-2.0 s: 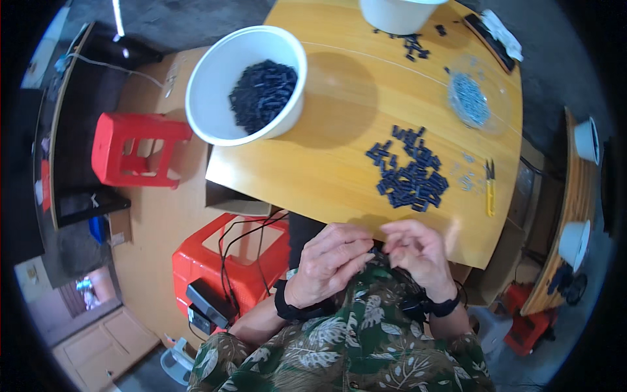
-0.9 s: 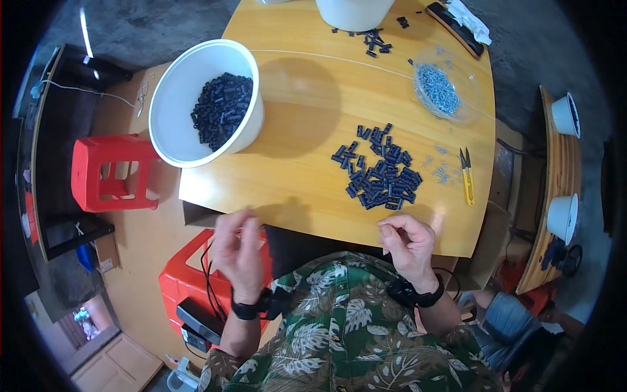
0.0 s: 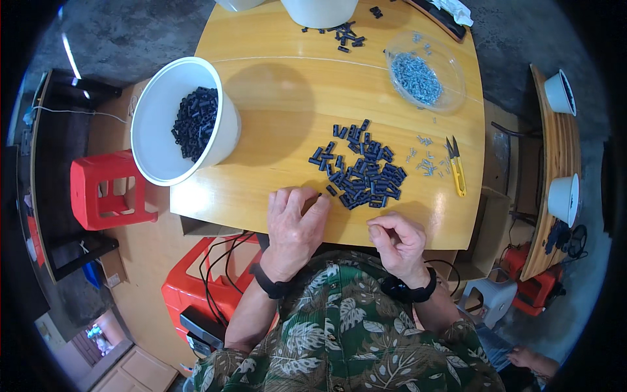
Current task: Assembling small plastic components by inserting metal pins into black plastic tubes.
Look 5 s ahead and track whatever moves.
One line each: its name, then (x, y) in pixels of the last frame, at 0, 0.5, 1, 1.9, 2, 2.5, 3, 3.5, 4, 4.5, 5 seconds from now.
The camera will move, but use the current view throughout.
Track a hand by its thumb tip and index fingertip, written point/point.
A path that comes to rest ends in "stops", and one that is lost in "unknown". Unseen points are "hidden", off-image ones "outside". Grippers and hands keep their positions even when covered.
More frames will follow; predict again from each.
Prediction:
black plastic tube: (327, 202) (325, 212) (345, 251) (344, 246) (343, 245) (343, 243) (342, 244) (345, 257) (342, 260) (346, 262) (352, 269)
small metal pin: hidden hidden hidden hidden hidden (441, 174) (439, 174) (383, 247) (348, 262) hidden hidden
left hand: (321, 209)/(326, 198) (323, 222)/(320, 211) (339, 260)/(342, 248) (340, 254)/(342, 242) (341, 254)/(343, 241) (338, 248)/(339, 241) (336, 249)/(337, 242) (342, 263)/(341, 253) (338, 266)/(336, 256) (343, 267)/(342, 257) (346, 272)/(345, 264)
right hand: (371, 228)/(372, 226) (370, 227)/(370, 225) (348, 259)/(353, 249) (345, 251)/(350, 248) (346, 249)/(351, 247) (411, 205)/(413, 201) (439, 179)/(441, 175) (389, 242)/(387, 237) (360, 260)/(359, 255) (361, 260)/(360, 259) (362, 268)/(365, 259)

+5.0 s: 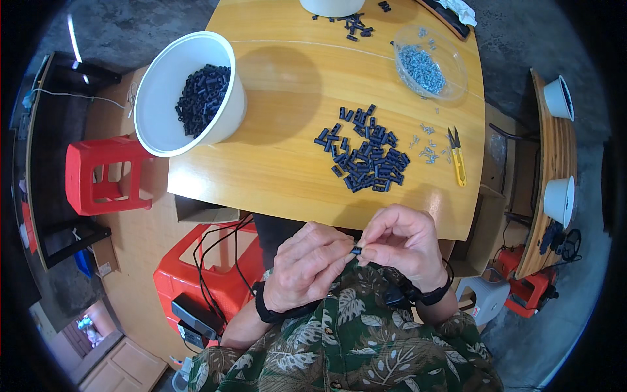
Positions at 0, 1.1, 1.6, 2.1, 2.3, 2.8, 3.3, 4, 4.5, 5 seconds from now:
black plastic tube: (356, 251) (332, 223) (329, 216) (330, 214) (330, 214) (330, 214) (335, 221) (343, 230) (349, 243) (350, 243)
black plastic insert: hidden hidden hidden hidden hidden hidden hidden (368, 220) (365, 239) (367, 245)
black plastic tube: hidden hidden hidden hidden hidden hidden hidden (396, 112) (398, 98) (397, 82)
left hand: (349, 255)/(350, 245) (331, 231)/(328, 223) (328, 222)/(324, 216) stops
right hand: (367, 249)/(370, 240) (355, 195)/(354, 181) (354, 154)/(359, 152) (351, 153)/(356, 152) (356, 151)/(360, 150) (357, 154)/(354, 148) (355, 156)/(353, 154) (373, 219)/(367, 207) (372, 239)/(366, 230) (374, 245)/(371, 236)

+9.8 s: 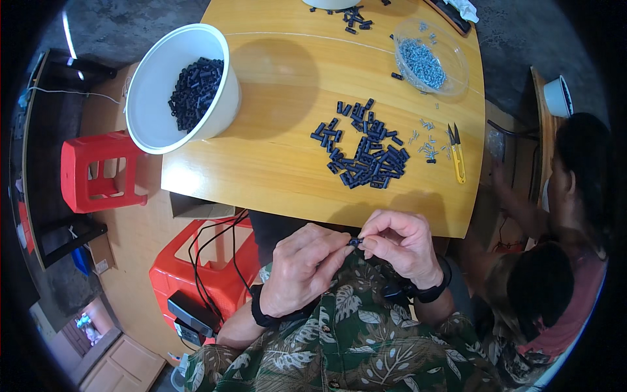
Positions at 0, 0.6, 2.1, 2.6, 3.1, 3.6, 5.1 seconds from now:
black plastic tube: (354, 241) (346, 239) (245, 225) hidden hidden hidden hidden
left hand: (346, 250)/(347, 237) (338, 248)/(340, 235) (247, 233)/(240, 224) (187, 226)/(183, 212) (287, 212)/(288, 199) (286, 216)/(287, 204) outside/(482, 375)
right hand: (364, 242)/(363, 240) (353, 241)/(348, 229) (378, 208)/(373, 211) (385, 213)/(382, 223) (408, 194)/(410, 192) (431, 171)/(434, 165) (415, 152)/(414, 141)

